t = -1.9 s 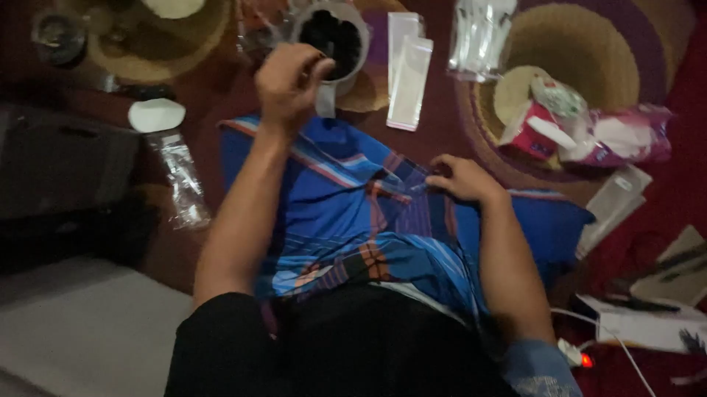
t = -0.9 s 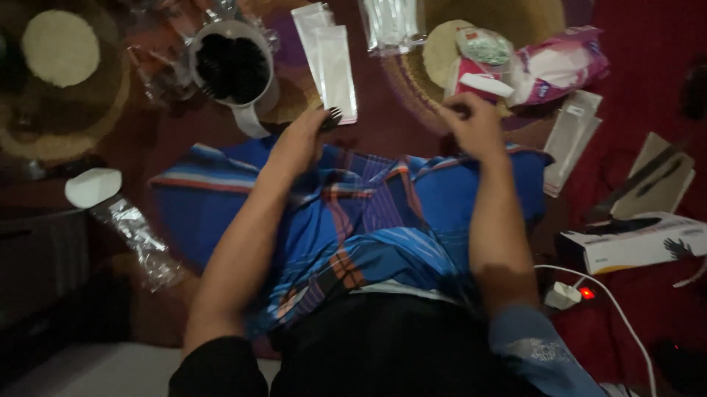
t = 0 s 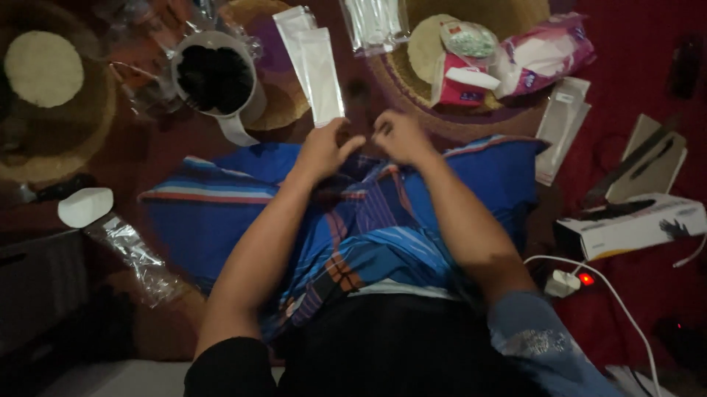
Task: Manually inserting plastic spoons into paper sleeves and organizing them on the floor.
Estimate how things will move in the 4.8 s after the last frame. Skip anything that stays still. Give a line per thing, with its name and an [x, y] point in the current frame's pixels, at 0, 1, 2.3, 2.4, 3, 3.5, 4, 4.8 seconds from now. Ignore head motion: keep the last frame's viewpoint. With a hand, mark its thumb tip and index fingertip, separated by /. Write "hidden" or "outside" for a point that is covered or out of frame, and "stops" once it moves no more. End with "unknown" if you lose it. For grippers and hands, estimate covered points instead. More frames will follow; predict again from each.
black plastic spork: [366, 108] [392, 91] [392, 91] [392, 91] [392, 91] [392, 91] [392, 91] [396, 86]
white paper tissue: [472, 77] [464, 75] [464, 84] [466, 83] [396, 91] [370, 116] [363, 116] [335, 96]
left hand: [362, 142]/[348, 126] [333, 131]/[329, 121] [361, 139]/[358, 126] [362, 140]/[358, 126] [361, 110]/[366, 111] [358, 116]/[354, 115] [356, 119]/[350, 104] [319, 88]/[311, 72]
right hand: [379, 139]/[378, 131] [495, 81]/[499, 73] [466, 100]/[495, 78] [472, 89]/[494, 79] [413, 126]/[425, 90] [387, 142]/[386, 111] [386, 144]/[382, 114] [398, 114]/[403, 109]

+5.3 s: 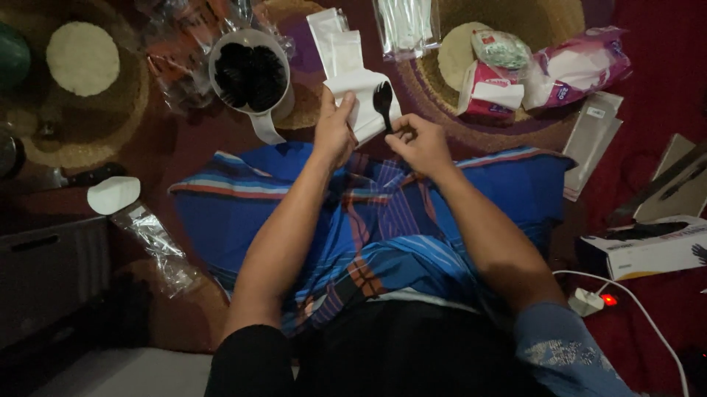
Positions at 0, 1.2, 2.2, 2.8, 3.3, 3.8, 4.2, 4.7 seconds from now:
black plastic spork: [386, 115] [384, 119] [401, 125] stops
white paper tissue: [363, 104] [378, 106] [405, 115] [408, 114] [400, 120] stops
left hand: [348, 92]/[341, 77] [382, 124]/[367, 84] [398, 147]/[395, 128] [395, 143]/[393, 123] [394, 143]/[390, 118] [394, 139]/[389, 116] stops
right hand: [388, 139]/[394, 130] [417, 111]/[415, 104] [403, 112]/[415, 97] [412, 102]/[421, 94] [410, 110]/[414, 98] [420, 114]/[414, 103] [414, 107]/[419, 107] [414, 105]/[430, 91]

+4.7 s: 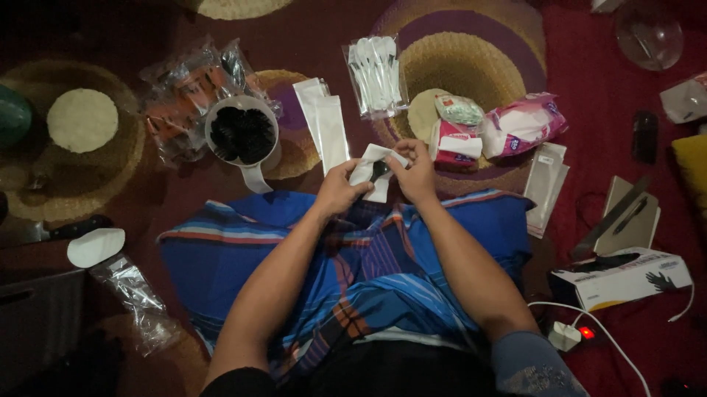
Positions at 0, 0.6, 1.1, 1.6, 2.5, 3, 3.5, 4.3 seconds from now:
black plastic spork: [376, 174] [378, 174] [382, 174] [381, 177] [373, 188] [373, 188] [372, 169] [370, 169]
left hand: [373, 189]/[367, 164] [375, 189]/[369, 166] [376, 191]/[371, 174] [377, 192]/[373, 178] [378, 175]/[378, 161] [376, 172]/[376, 163] [365, 157]/[364, 154] [362, 155]/[361, 151]
right hand: [386, 158]/[399, 146] [388, 160]/[394, 152] [389, 159]/[397, 149] [386, 163]/[395, 148] [373, 175]/[379, 165] [375, 177]/[380, 159] [370, 177]/[379, 150] [371, 184]/[377, 169]

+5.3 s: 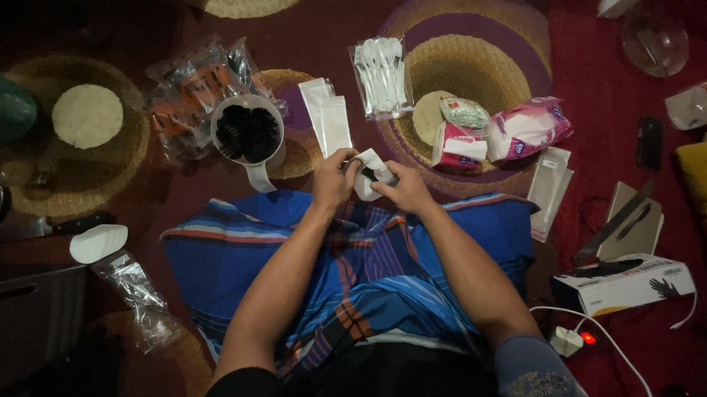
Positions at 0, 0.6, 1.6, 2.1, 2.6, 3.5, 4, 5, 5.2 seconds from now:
black plastic spork: [370, 175] [370, 176] [370, 178] hidden hidden [381, 182] [378, 188] hidden hidden
left hand: [360, 163]/[361, 156] [359, 165]/[360, 158] [358, 170]/[362, 160] [370, 182]/[377, 174] [369, 182]/[371, 169] [378, 176]/[368, 161] [377, 177]/[372, 164] [369, 173]/[370, 168] [369, 172]/[370, 167]
right hand: [373, 188]/[377, 174] [376, 190]/[378, 175] [372, 193]/[377, 170] [371, 184]/[376, 167] [377, 182]/[378, 172] [381, 169]/[389, 160] [378, 176]/[383, 168] [381, 174]/[383, 170] [379, 175]/[379, 172]

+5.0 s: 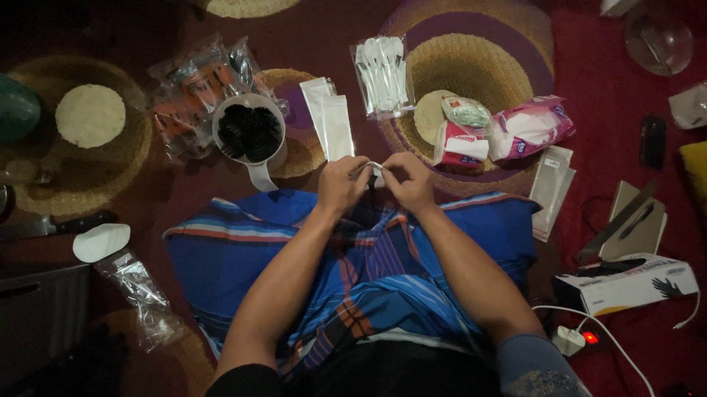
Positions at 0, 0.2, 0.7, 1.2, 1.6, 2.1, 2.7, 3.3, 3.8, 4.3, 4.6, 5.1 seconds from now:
right hand: [382, 171]/[383, 166] [380, 172]/[380, 169] [376, 172]/[375, 168] [377, 171]/[375, 165] [377, 175]/[370, 163] [386, 165]/[390, 153] [380, 176]/[379, 168] [385, 169]/[388, 162] stops

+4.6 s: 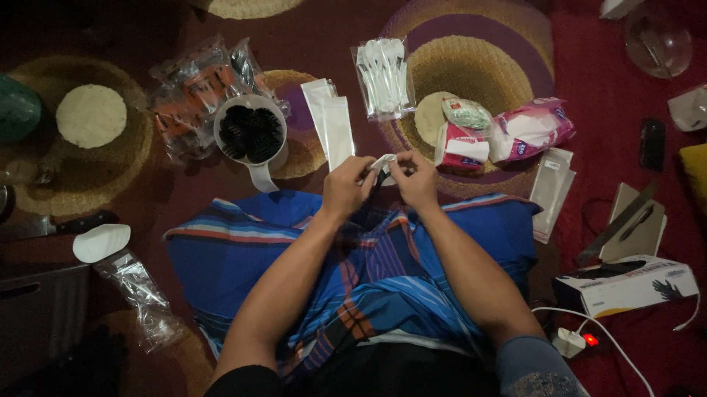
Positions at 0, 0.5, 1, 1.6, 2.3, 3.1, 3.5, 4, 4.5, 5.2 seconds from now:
black plastic spork: [380, 179] [381, 182] [384, 177] [383, 180] hidden hidden hidden hidden [375, 174] [368, 158]
white paper tissue: [383, 167] [376, 168] [379, 166] [374, 170] [385, 167] [380, 169] [380, 172] [380, 168] [373, 166] [365, 157]
left hand: [375, 172]/[375, 162] [374, 169]/[373, 157] [372, 166]/[365, 146] [371, 164]/[372, 160] [378, 173]/[378, 167] [381, 169]/[375, 157] [377, 171]/[378, 165] [372, 165]/[371, 164] [359, 151]/[358, 152] [332, 138]/[331, 138]
right hand: [389, 166]/[393, 161] [388, 167]/[390, 161] [395, 164]/[394, 158] [390, 166]/[389, 162] [388, 166]/[390, 162] [383, 171]/[384, 164] [382, 174]/[382, 167] [376, 179]/[378, 161] [383, 178]/[386, 166] [385, 169]/[386, 160]

